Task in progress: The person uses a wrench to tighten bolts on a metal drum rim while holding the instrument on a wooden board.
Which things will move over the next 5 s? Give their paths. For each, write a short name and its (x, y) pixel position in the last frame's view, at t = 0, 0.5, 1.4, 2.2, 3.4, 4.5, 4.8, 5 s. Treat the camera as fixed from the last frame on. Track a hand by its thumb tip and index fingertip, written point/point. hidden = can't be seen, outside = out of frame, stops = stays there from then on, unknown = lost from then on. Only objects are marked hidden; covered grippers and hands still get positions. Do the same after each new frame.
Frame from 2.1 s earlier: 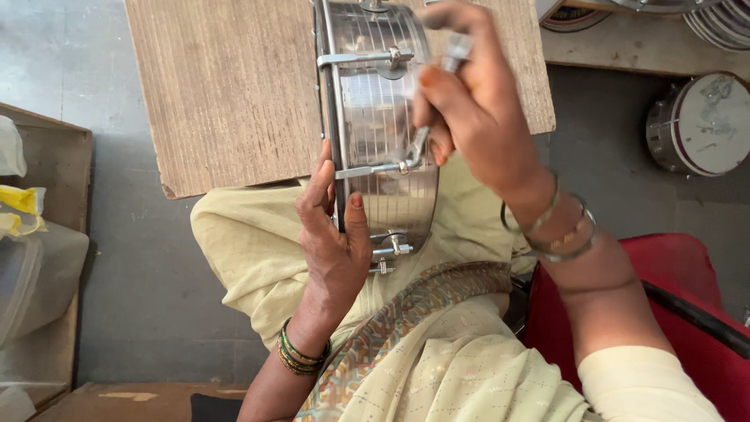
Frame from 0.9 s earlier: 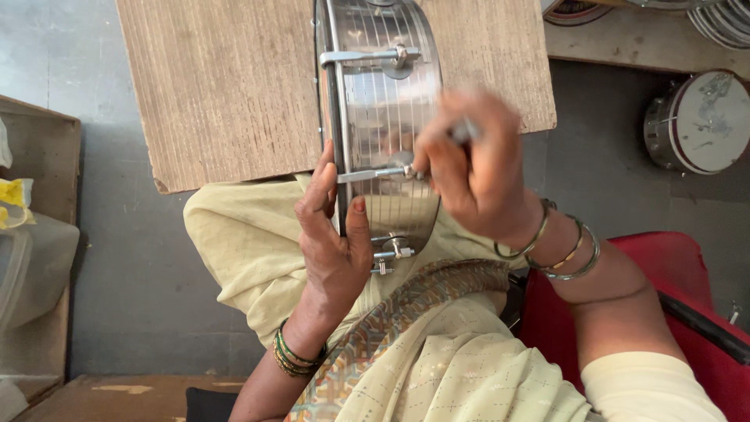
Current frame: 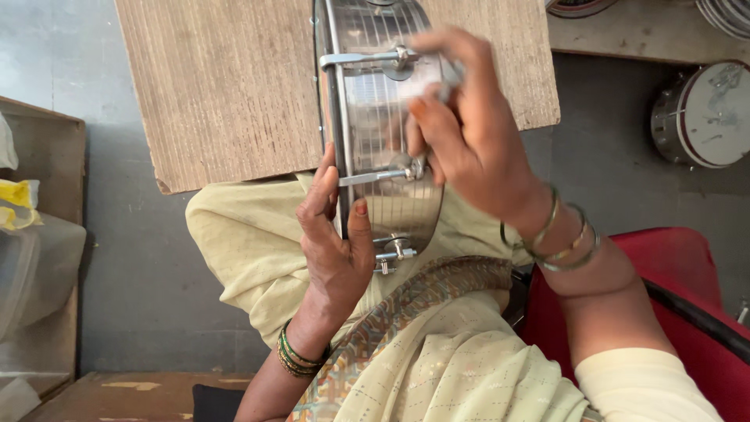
silver open-ended wrench: (434, 122) (459, 177) (447, 173) (449, 177) (422, 113) (452, 158) (425, 163) (425, 104)
left hand: (358, 201)/(331, 172) (355, 202)/(327, 172) (361, 205)/(333, 175) (363, 206)/(334, 175) (358, 205)/(332, 175) (344, 193)/(314, 162) (347, 194)/(315, 163) (359, 202)/(330, 170)
right hand: (416, 106)/(419, 53) (441, 173)/(432, 162) (421, 177)/(426, 164) (421, 177)/(432, 158) (403, 90)/(391, 45) (429, 160)/(422, 143) (406, 178)/(404, 179) (412, 96)/(408, 45)

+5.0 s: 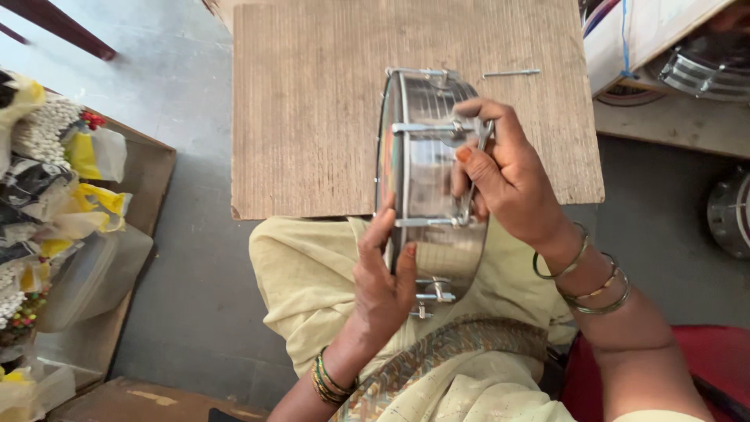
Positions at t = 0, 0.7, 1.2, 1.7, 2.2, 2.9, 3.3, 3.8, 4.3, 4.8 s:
steel drum with tension bolts: (431, 188) (428, 199) (425, 191) (425, 195) (415, 198) (409, 191) (405, 184) (403, 184) (413, 189) (409, 192)
silver open-ended wrench: (477, 169) (455, 154) (455, 156) (453, 154) (437, 163) (475, 216) (449, 242) (439, 171) (450, 204) (440, 163)
left hand: (409, 244)/(389, 213) (402, 170)/(371, 116) (418, 147)/(406, 98) (418, 152)/(398, 101) (393, 149)/(372, 99) (376, 148)/(364, 95) (374, 142)/(362, 91) (378, 138)/(363, 83) (385, 144)/(371, 90) (389, 151)/(376, 96)
right hand: (467, 161)/(468, 122) (440, 131)/(433, 95) (439, 133)/(431, 96) (435, 134)/(426, 95) (422, 140)/(412, 102) (464, 222)/(473, 187) (422, 257)/(430, 264) (426, 167)/(426, 122) (440, 208)/(434, 186) (427, 147)/(425, 87)

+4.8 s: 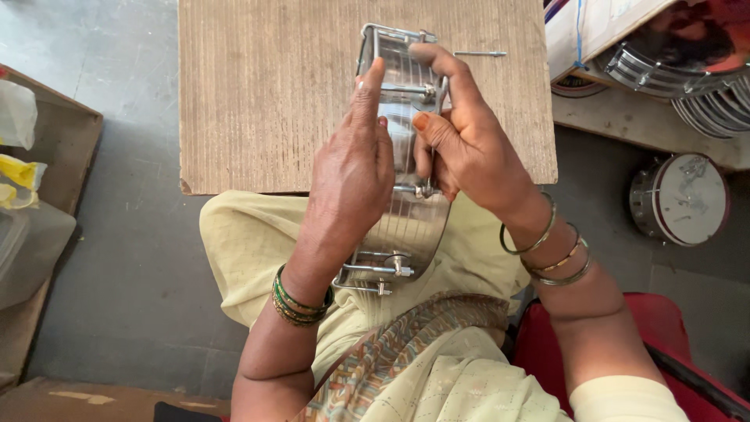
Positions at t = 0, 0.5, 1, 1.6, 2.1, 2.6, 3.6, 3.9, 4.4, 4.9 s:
steel drum with tension bolts: (402, 162) (407, 156) (412, 161) (419, 151) (415, 158) (417, 159) (394, 175) (378, 178) (341, 174) (338, 179)
silver open-ended wrench: (435, 132) (446, 197) (442, 138) (450, 185) (477, 171) (454, 149) (526, 140) (519, 140) (420, 214) hidden
left hand: (381, 118)/(374, 54) (381, 114)/(361, 49) (390, 126)/(366, 55) (391, 120)/(378, 51) (390, 122)/(366, 53) (393, 121)/(379, 50) (357, 187)/(334, 140) (323, 186)/(292, 136) (272, 168)/(236, 127) (266, 183)/(226, 145)
right hand: (423, 114)/(423, 49) (430, 200)/(426, 191) (430, 123)/(426, 63) (436, 182)/(446, 156) (459, 175)/(475, 130) (439, 141)/(445, 83) (524, 136)/(567, 88) (519, 125)/(546, 91) (416, 194)/(417, 207) (400, 183)/(404, 193)

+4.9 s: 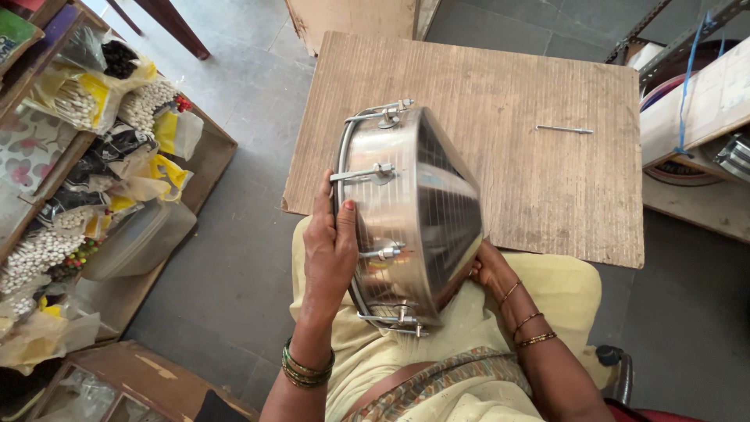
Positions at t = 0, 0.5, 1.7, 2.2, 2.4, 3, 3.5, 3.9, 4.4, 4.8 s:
steel drum with tension bolts: (405, 216) (428, 206) (483, 189) (484, 183) (484, 182) (487, 183) (492, 193) stops
silver open-ended wrench: hidden hidden (615, 197) (539, 200) (549, 165) (541, 196) (565, 145) (534, 215) (583, 188) (541, 163)
left hand: (347, 199)/(326, 167) (370, 215)/(350, 176) (444, 197)/(425, 158) (453, 201)/(436, 161) (455, 204)/(438, 165) (454, 208)/(437, 166) (459, 215)/(443, 172) stops
right hand: (464, 234)/(466, 245) (472, 212)/(458, 209) (644, 185)/(648, 169) (534, 205)/(545, 198) (542, 152)/(552, 132) (531, 189)/(542, 169) (564, 118)/(581, 88) (518, 207)/(535, 201) (586, 184)/(601, 170) (540, 148)/(550, 123)

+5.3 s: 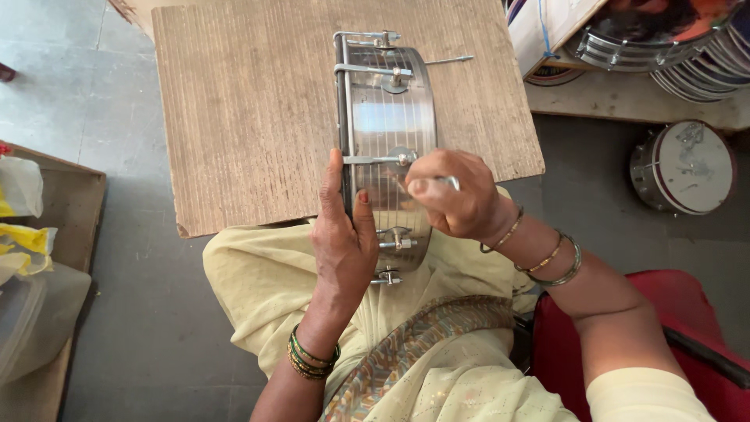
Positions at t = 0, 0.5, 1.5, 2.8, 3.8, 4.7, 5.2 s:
silver open-ended wrench: (434, 176) (469, 97) (436, 164) (450, 144) (436, 168) (422, 109) (450, 161)
right hand: (417, 176)/(416, 184) (458, 90)/(479, 34) (418, 161)/(422, 145) (435, 140)/(454, 115) (416, 155)/(430, 130) (411, 77)/(403, 59) (435, 153)/(451, 126)

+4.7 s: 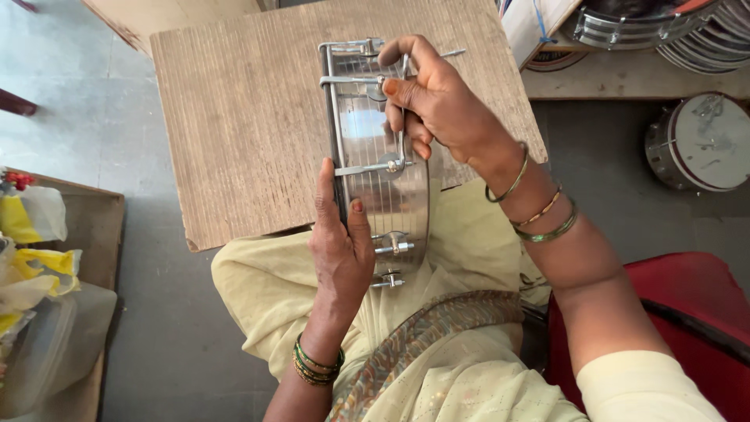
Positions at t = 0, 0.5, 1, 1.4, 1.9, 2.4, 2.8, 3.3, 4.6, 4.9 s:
steel drum with tension bolts: (380, 162) (379, 162) (387, 164) (388, 160) (388, 162) (398, 166) (392, 164) (390, 163) (376, 155) (374, 165)
silver open-ended wrench: (402, 113) (425, 164) (435, 105) (433, 156) (441, 138) (419, 122) (446, 177) (423, 114) (420, 132) (395, 108)
left hand: (354, 202)/(320, 162) (355, 202)/(321, 163) (361, 204)/(329, 162) (365, 205)/(334, 162) (363, 204)/(331, 164) (377, 209)/(348, 168) (370, 209)/(340, 167) (364, 204)/(334, 163) (352, 201)/(320, 160) (349, 199)/(316, 158)
right hand: (387, 82)/(379, 64) (410, 157)/(421, 130) (425, 86)/(429, 51) (423, 147)/(434, 116) (427, 129)/(440, 92) (406, 98)/(393, 71) (437, 173)/(448, 146) (409, 93)/(405, 58) (406, 128)/(413, 99) (383, 84)/(376, 47)

